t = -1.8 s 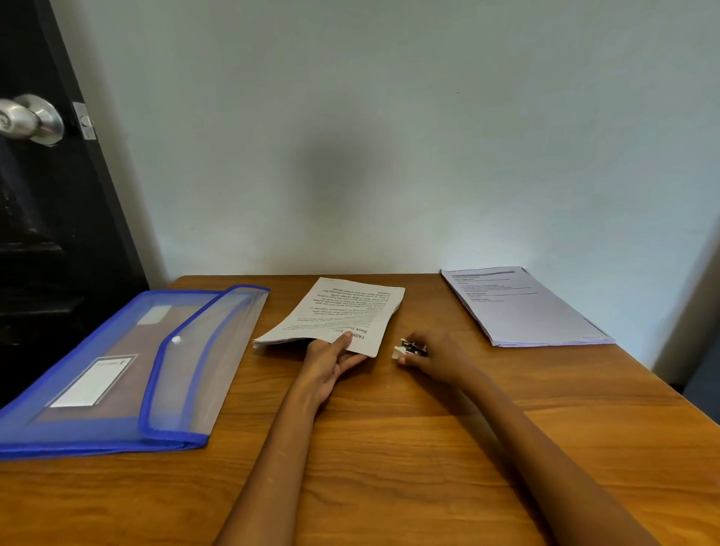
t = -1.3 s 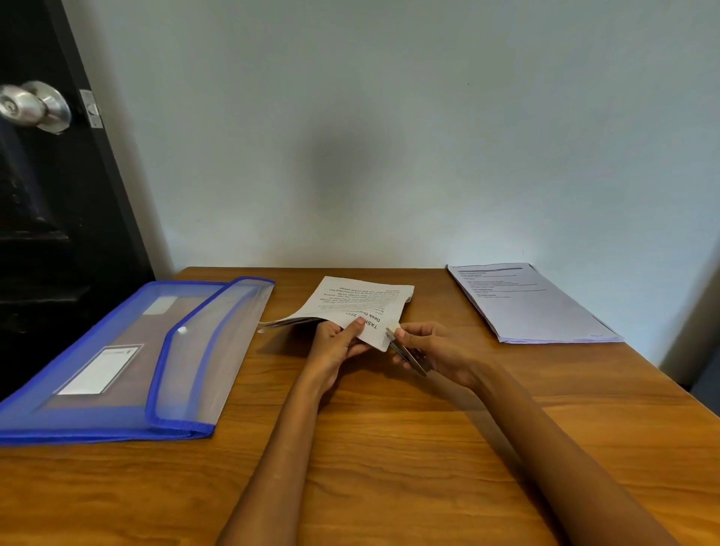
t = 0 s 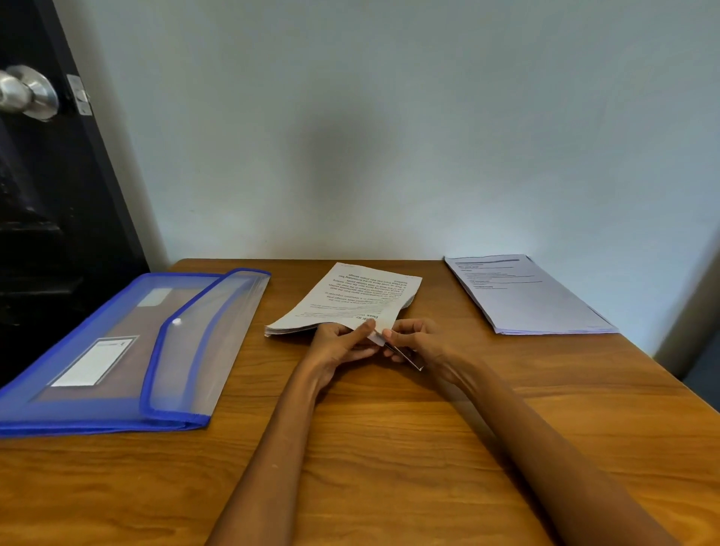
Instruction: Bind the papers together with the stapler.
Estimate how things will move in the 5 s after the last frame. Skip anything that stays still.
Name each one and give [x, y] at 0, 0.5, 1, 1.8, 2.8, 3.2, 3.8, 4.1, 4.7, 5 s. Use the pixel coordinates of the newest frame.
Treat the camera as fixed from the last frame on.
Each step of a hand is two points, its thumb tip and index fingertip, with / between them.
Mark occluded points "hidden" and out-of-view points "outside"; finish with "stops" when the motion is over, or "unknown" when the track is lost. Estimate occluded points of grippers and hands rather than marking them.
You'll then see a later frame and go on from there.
small metal stapler: [402, 352] [420, 331] [437, 337] [437, 337] [437, 337] hidden hidden hidden [435, 334] [501, 332]
printed document with large text: [349, 301] [347, 296] [370, 262] [545, 285] [556, 285] [542, 286] [495, 319] [457, 338] [368, 388] [434, 372]
printed sheets with gray header stripe: [523, 294] [523, 294] [523, 294] hidden [554, 193] [568, 134] hidden hidden hidden hidden
left hand: [375, 324]/[370, 317] [361, 327]/[351, 318] [355, 210]/[345, 226] [461, 198]/[468, 209] [509, 272]/[514, 263] [466, 264]/[455, 236] [382, 251]/[377, 248] [361, 311]/[353, 301] [300, 363]/[304, 381] [368, 354]/[368, 361]
right hand: [382, 334]/[376, 333] [404, 326]/[414, 307] [442, 258]/[442, 249] [577, 270]/[577, 260] [569, 278]/[589, 285] [575, 263]/[581, 257] [546, 292]/[564, 275] [503, 336]/[521, 324] [445, 350]/[431, 328] [514, 336]/[499, 331]

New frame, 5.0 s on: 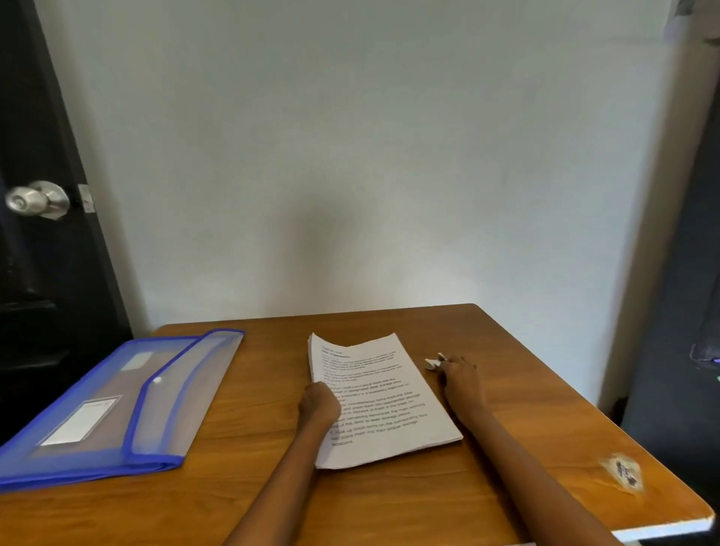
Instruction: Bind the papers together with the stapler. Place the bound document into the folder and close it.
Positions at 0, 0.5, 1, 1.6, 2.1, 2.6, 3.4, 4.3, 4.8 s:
small metal stapler: [439, 365] [514, 373] stops
printed document with large text: [375, 400] [423, 397] [423, 396] [423, 396] [423, 396] [423, 396] [423, 396] [449, 396] [434, 396]
translucent folder with blue trim: [118, 403] [118, 403] [118, 403] [123, 407] [250, 431] [247, 428] [212, 426] [178, 424] [178, 424]
left hand: [324, 392]/[325, 399] [375, 405]/[359, 389] [206, 391]/[202, 386] [191, 409]/[173, 387] [243, 401]/[248, 391] [244, 407]/[228, 386] [205, 415]/[178, 394] [332, 305]/[337, 298] [379, 388]/[378, 375]
right hand: [446, 366]/[437, 364] [460, 364]/[453, 352] [313, 377]/[308, 363] [250, 371]/[248, 355] [246, 420]/[290, 409] [279, 408]/[285, 394] [340, 350]/[336, 362] [380, 362]/[384, 348] [471, 389]/[486, 381]

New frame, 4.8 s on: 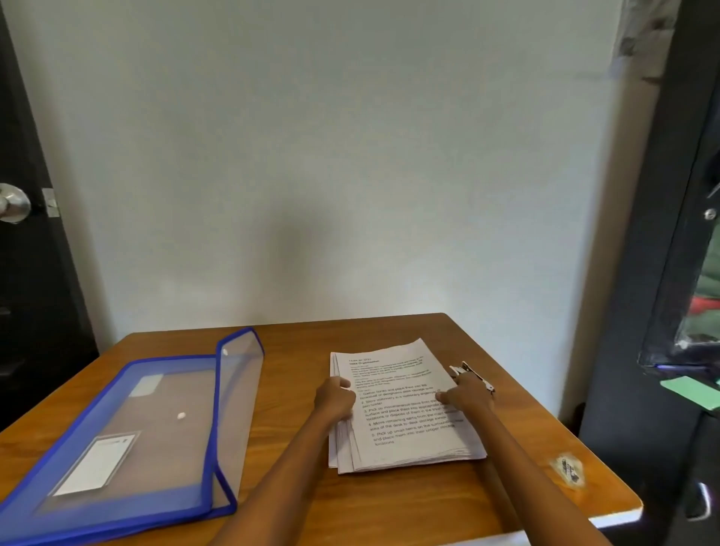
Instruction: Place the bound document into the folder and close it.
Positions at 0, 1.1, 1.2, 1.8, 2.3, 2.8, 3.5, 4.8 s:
printed document with large text: [399, 403] [386, 317] [386, 309] [390, 336] [390, 421] [391, 454] [400, 456] [400, 459]
left hand: [346, 395]/[346, 383] [328, 297]/[330, 296] [326, 292]/[328, 289] [335, 345]/[340, 346] [334, 399]/[348, 399] [345, 387]/[350, 375] [370, 401]/[358, 375] [332, 463]/[344, 454]
right hand: [434, 396]/[449, 388] [417, 314]/[430, 301] [420, 307]/[434, 297] [419, 351]/[424, 348] [464, 337]/[452, 341] [403, 373]/[400, 347] [424, 389]/[435, 365] [450, 455]/[468, 435]

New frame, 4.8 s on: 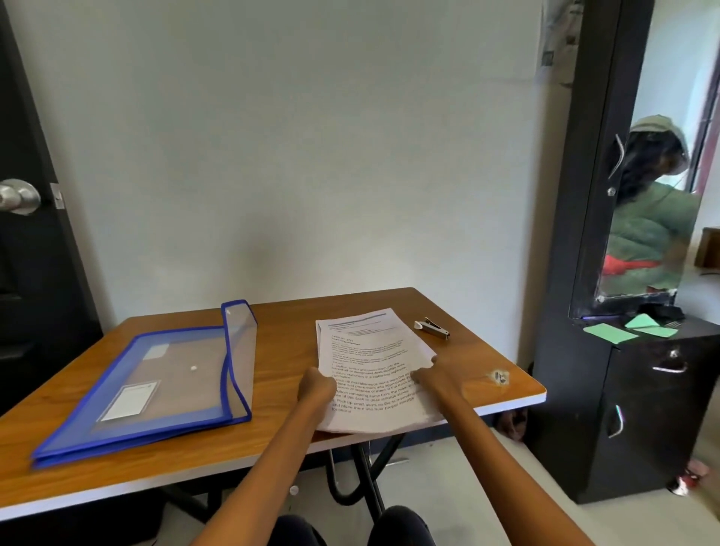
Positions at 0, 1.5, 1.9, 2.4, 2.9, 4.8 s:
printed document with large text: [375, 374] [195, 278] [208, 313] [306, 319] [261, 337] [180, 370]
translucent folder with blue trim: [163, 383] [163, 383] [157, 388] [172, 380] [157, 360] [177, 380]
left hand: [323, 380]/[332, 376] [100, 381]/[110, 378] [207, 385]/[192, 379] [215, 355]/[209, 346] [161, 307]/[158, 318] [213, 327]/[205, 327]
right hand: [412, 371]/[426, 358] [218, 290]/[216, 280] [223, 317]/[219, 311] [304, 337]/[314, 330] [266, 353]/[277, 341] [214, 353]/[216, 348]

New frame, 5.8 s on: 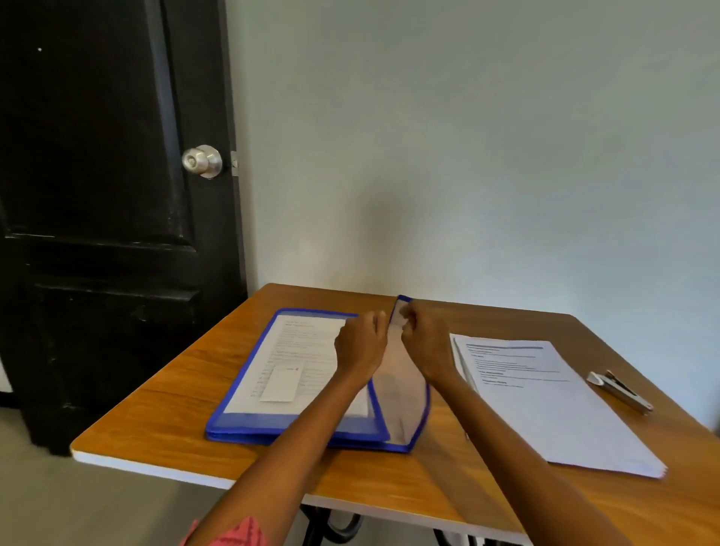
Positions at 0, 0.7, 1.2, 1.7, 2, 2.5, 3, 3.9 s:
printed sheets with gray header stripe: [546, 400] [531, 397] [543, 400] [556, 389] [555, 392] [555, 350] [545, 353] [518, 435]
left hand: [379, 309]/[379, 332] [483, 389]/[474, 382] [479, 387]/[479, 382] [491, 371]/[482, 373] [495, 344]/[491, 343] [496, 288]/[512, 293] [495, 354]/[488, 337] [501, 371]/[495, 354]
right hand: [407, 317]/[400, 317] [588, 400]/[598, 402] [615, 385]/[611, 384] [634, 390]/[639, 395] [634, 391]/[640, 398] [632, 339]/[622, 330] [617, 381]/[624, 370] [517, 374]/[519, 360]

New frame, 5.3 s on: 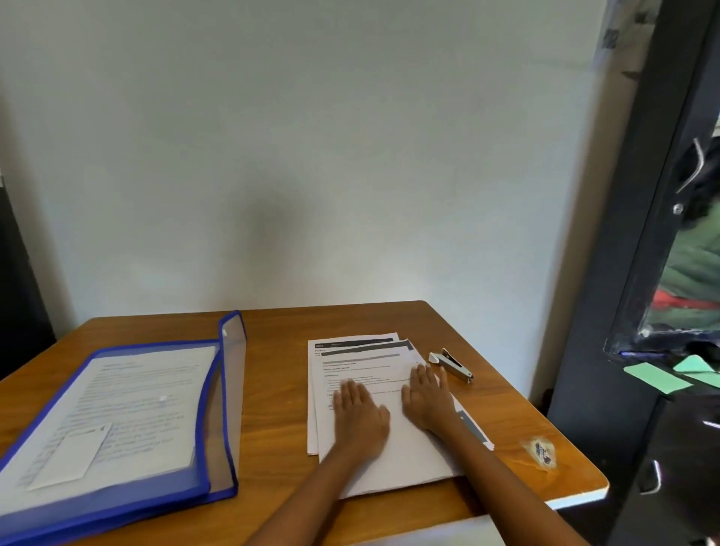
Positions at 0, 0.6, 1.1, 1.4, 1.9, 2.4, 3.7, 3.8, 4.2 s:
printed sheets with gray header stripe: [389, 417] [376, 425] [377, 429] [374, 429] [372, 433] [385, 320] [415, 406] [413, 407] [429, 391]
left hand: [377, 400]/[354, 376] [319, 427]/[301, 410] [310, 425]/[310, 422] [307, 428]/[311, 427] [314, 436]/[312, 425] [301, 366]/[286, 325] [330, 416]/[334, 412] [336, 420]/[330, 411] [338, 415]/[336, 410]
right hand: [405, 381]/[415, 360] [417, 414]/[427, 390] [412, 410]/[426, 400] [417, 416]/[433, 407] [410, 413]/[422, 405] [411, 344]/[420, 328] [443, 376]/[451, 353] [449, 375]/[449, 361] [480, 357]/[475, 349]

